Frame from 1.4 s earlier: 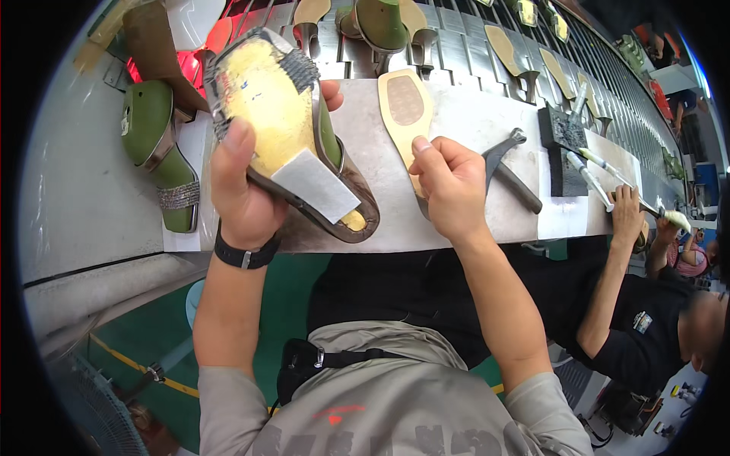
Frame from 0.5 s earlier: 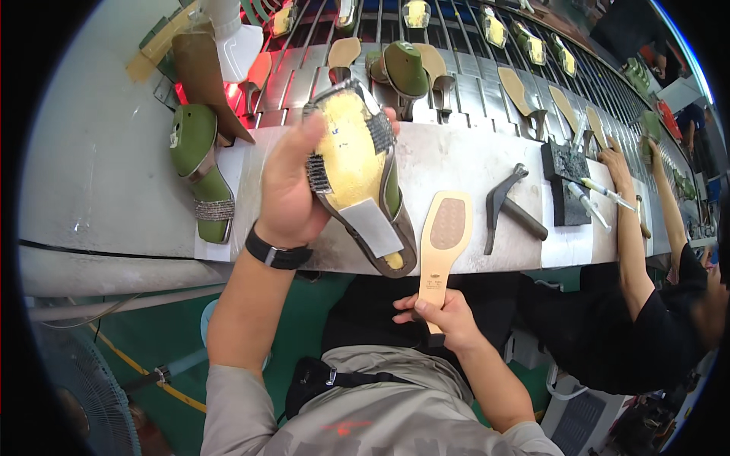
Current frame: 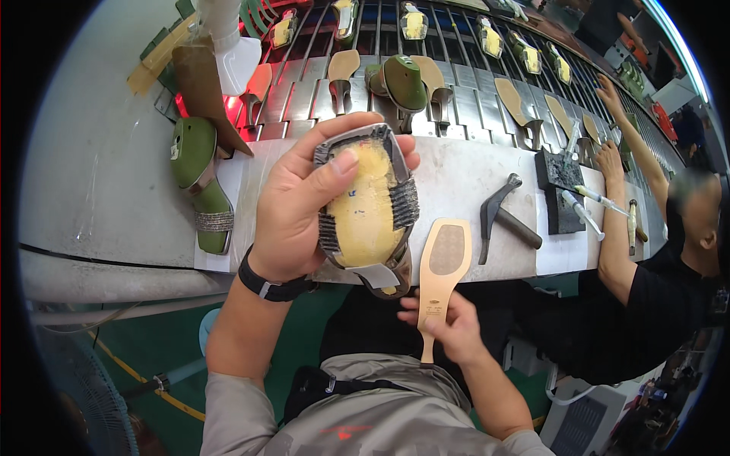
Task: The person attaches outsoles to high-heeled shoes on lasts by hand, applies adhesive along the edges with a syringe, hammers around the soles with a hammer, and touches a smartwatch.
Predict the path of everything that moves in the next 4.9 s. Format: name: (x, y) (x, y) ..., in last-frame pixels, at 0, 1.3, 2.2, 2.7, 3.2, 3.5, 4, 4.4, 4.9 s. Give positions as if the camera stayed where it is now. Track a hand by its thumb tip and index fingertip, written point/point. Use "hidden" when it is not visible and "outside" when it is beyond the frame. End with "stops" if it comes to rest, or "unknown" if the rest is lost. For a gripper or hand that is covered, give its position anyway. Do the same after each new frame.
sandal upper on green last: (368, 211) (358, 235) (376, 261) (385, 232) (328, 206) (306, 257) (292, 237) (286, 219) (288, 216)
tan outsole with metallic heel: (438, 285) (391, 304) (416, 290) (440, 244) (358, 268) (282, 309) (254, 275) (245, 245) (246, 238)
left hand: (344, 143)/(371, 110) (376, 319)/(410, 193) (409, 264)/(436, 181) (380, 126)/(439, 119) (296, 209)/(357, 157) (237, 244)/(280, 226) (242, 200)/(248, 189) (218, 158)/(239, 155) (215, 152)/(236, 153)
right hand: (426, 313)/(418, 295) (396, 320)/(377, 324) (442, 294)/(409, 294) (474, 201)/(425, 213) (396, 285)/(393, 296) (311, 335)/(325, 337) (278, 308)/(303, 316) (270, 272)/(299, 285) (269, 268)/(300, 285)

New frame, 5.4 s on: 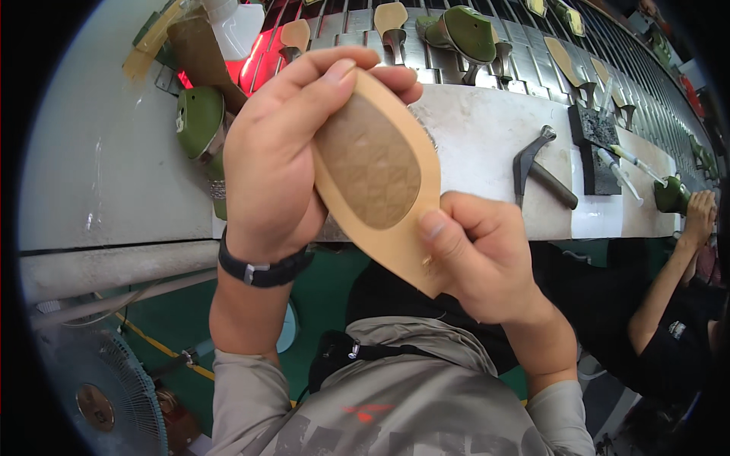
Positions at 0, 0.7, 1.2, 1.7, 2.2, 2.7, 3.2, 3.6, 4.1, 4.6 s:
sandal upper on green last: (424, 137) (499, 182) (490, 260) (498, 223) (425, 196) (420, 185) (418, 186) (418, 191) (438, 192) (436, 194)
tan outsole with metallic heel: (388, 205) (508, 235) (503, 207) (499, 188) (460, 204) (443, 194) (437, 191) (444, 198) (470, 187) (470, 189)
left hand: (333, 59)/(372, 50) (546, 212)/(542, 148) (577, 351)/(602, 307) (358, 140)/(412, 146) (421, 70)/(457, 119) (393, 84)/(457, 130) (390, 86)/(454, 132) (452, 94)/(457, 118) (462, 88)/(474, 111) (463, 102)/(467, 112)
right hand: (419, 211)/(415, 244) (556, 235)/(501, 237) (616, 299)/(578, 239) (589, 223)/(565, 203) (474, 195)/(488, 133) (459, 191)/(466, 157) (449, 181)/(460, 151) (456, 154)/(461, 131) (462, 133)/(493, 140) (476, 175)/(488, 164)

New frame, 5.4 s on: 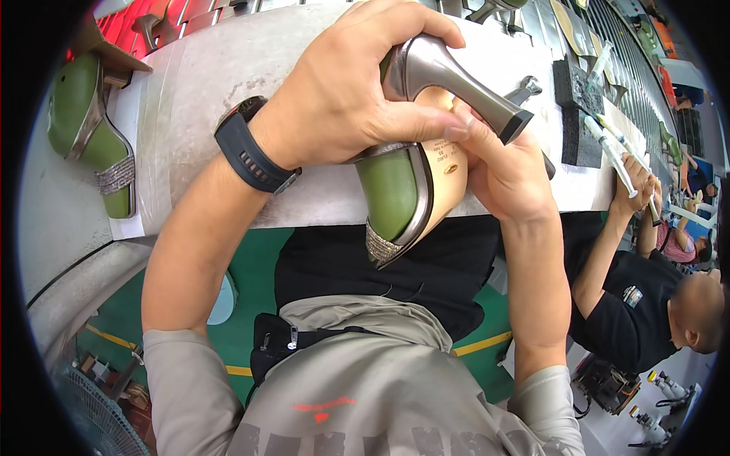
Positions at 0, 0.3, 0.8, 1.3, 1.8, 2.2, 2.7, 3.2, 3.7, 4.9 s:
sandal upper on green last: (394, 160) (394, 157) (392, 163) (398, 164) (388, 138) (374, 126) (373, 131) (408, 118) (405, 133) (429, 113)
tan outsole with metallic heel: (447, 160) (447, 157) (445, 163) (449, 163) (439, 121) (395, 168) (382, 175) (407, 155) (399, 178) (453, 134)
cobbler's hammer: (519, 108) (519, 108) (519, 108) (519, 108) (519, 108) (519, 108) (519, 108) (519, 108) (519, 108) (508, 123)
left hand: (454, 122)/(457, 44) (448, 121)/(451, 39) (443, 141)/(462, 34) (467, 115)/(469, 38) (388, 83)/(354, 16) (368, 200)/(349, 105) (377, 210)/(353, 129) (376, 205)/(387, 106) (375, 205)/(401, 128) (439, 140)/(452, 43)
right hand: (457, 120)/(428, 89) (453, 111)/(429, 85) (448, 113)/(430, 98) (459, 107)/(438, 98) (436, 83)/(439, 81) (395, 173)/(421, 129) (394, 171)/(423, 151) (407, 169)/(416, 93) (409, 176)/(418, 113) (518, 142)/(519, 95)

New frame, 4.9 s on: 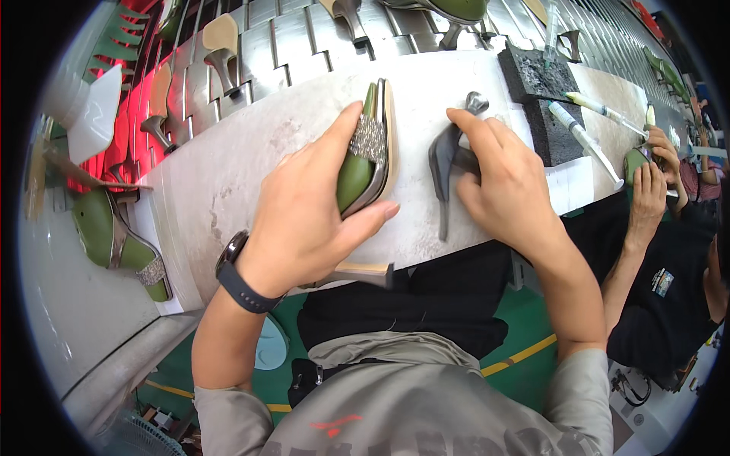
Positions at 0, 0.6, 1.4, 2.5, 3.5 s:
sandal upper on green last: (356, 182) (361, 181) (363, 172) hidden (373, 187)
tan outsole with metallic heel: (386, 194) (396, 172) (389, 190) hidden (395, 197)
cobbler's hammer: (451, 154) (494, 63) (485, 162) (379, 315) (480, 129)
left hand: (377, 201)/(356, 103) (385, 183)/(365, 117) (394, 136)/(370, 114) unknown
right hand: (476, 165)/(458, 117) (461, 80)/(429, 68) (445, 200)/(429, 157) (352, 301)/(343, 272) (445, 151)/(436, 128)

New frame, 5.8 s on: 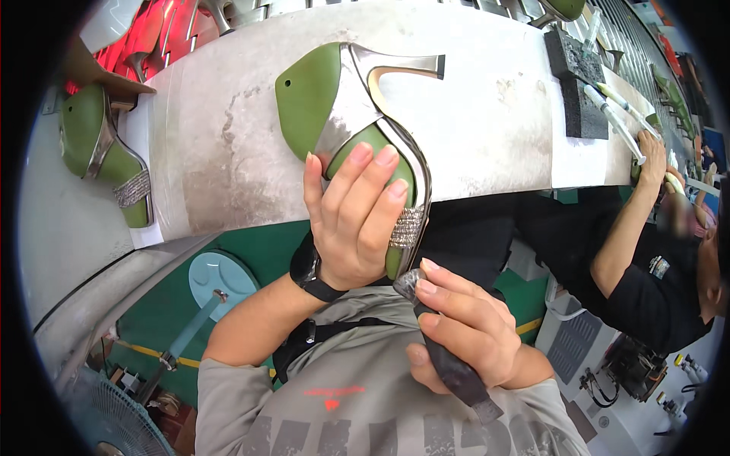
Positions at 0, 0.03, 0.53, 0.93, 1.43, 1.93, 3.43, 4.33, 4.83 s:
sandal upper on green last: (356, 142) (356, 142) (352, 139) (355, 147) (355, 150) (366, 158) (363, 143) (359, 143) (377, 135)
tan outsole with metallic heel: (405, 135) (405, 135) (401, 132) (397, 139) (400, 139) (416, 151) (409, 136) (408, 136) (416, 137)
cobbler's hammer: (445, 353) (447, 352) (489, 299) (525, 225) (506, 123) (480, 54) (499, 80) (525, 136) (520, 118)
left hand: (422, 213)/(396, 180) (422, 213)/(397, 181) (395, 209)/(401, 191) (396, 221)/(400, 208) (408, 218)/(412, 211) (420, 227)/(421, 218) (411, 210)/(411, 199) (413, 206)/(414, 196) (432, 215)/(417, 182)
right hand: (410, 338)/(430, 311) (410, 338)/(431, 310) (437, 290)/(461, 251) (476, 240)/(482, 195) (462, 138)/(458, 123) (423, 99)/(415, 98) (450, 78)/(446, 82) (485, 120)/(481, 82) (617, 136)/(613, 116)

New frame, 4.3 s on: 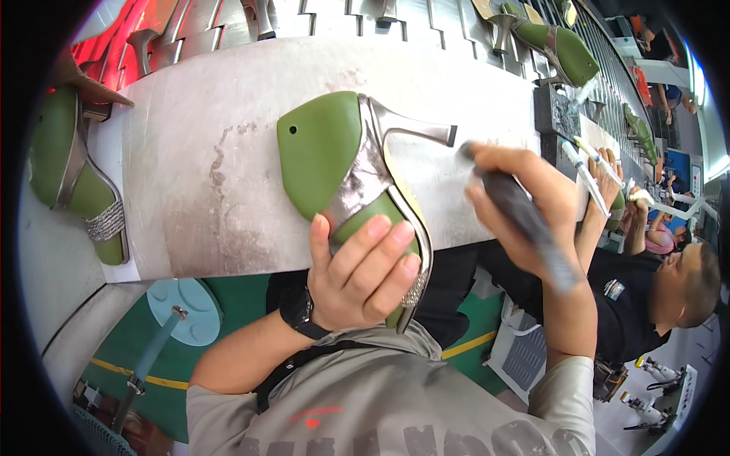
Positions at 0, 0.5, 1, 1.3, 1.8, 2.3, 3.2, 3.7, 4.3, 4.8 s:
sandal upper on green last: (356, 196) (378, 193) (378, 196) (378, 191) (378, 191) (381, 188) (401, 186) (402, 193) (405, 193) (218, 169)
tan outsole with metallic heel: (405, 194) (413, 195) (423, 191) (420, 180) (424, 181) (427, 181) (439, 188) (444, 188) (446, 196) (274, 138)
cobbler's hammer: (516, 207) (504, 177) stops
clear syringe with green needle hub: (586, 177) (586, 177) (499, 271) (479, 260) (476, 258) (477, 255) (593, 190) stops
left hand: (403, 260)/(410, 256) (417, 264)/(416, 245) (419, 260)/(429, 250) (422, 264)/(431, 254) (420, 262)/(434, 254) (424, 261)/(438, 252) (438, 258)/(444, 242) (439, 258)/(450, 253) (383, 308)/(364, 251) (276, 185)/(211, 142)
right hand: (481, 187)/(485, 153) (588, 192)/(586, 169) (499, 366)/(493, 287) (490, 358)/(478, 286) (485, 339)/(479, 290) (488, 335)/(480, 286) (556, 261)/(552, 219) (451, 231)/(455, 185) (422, 274)/(462, 190) (377, 324)/(385, 268)

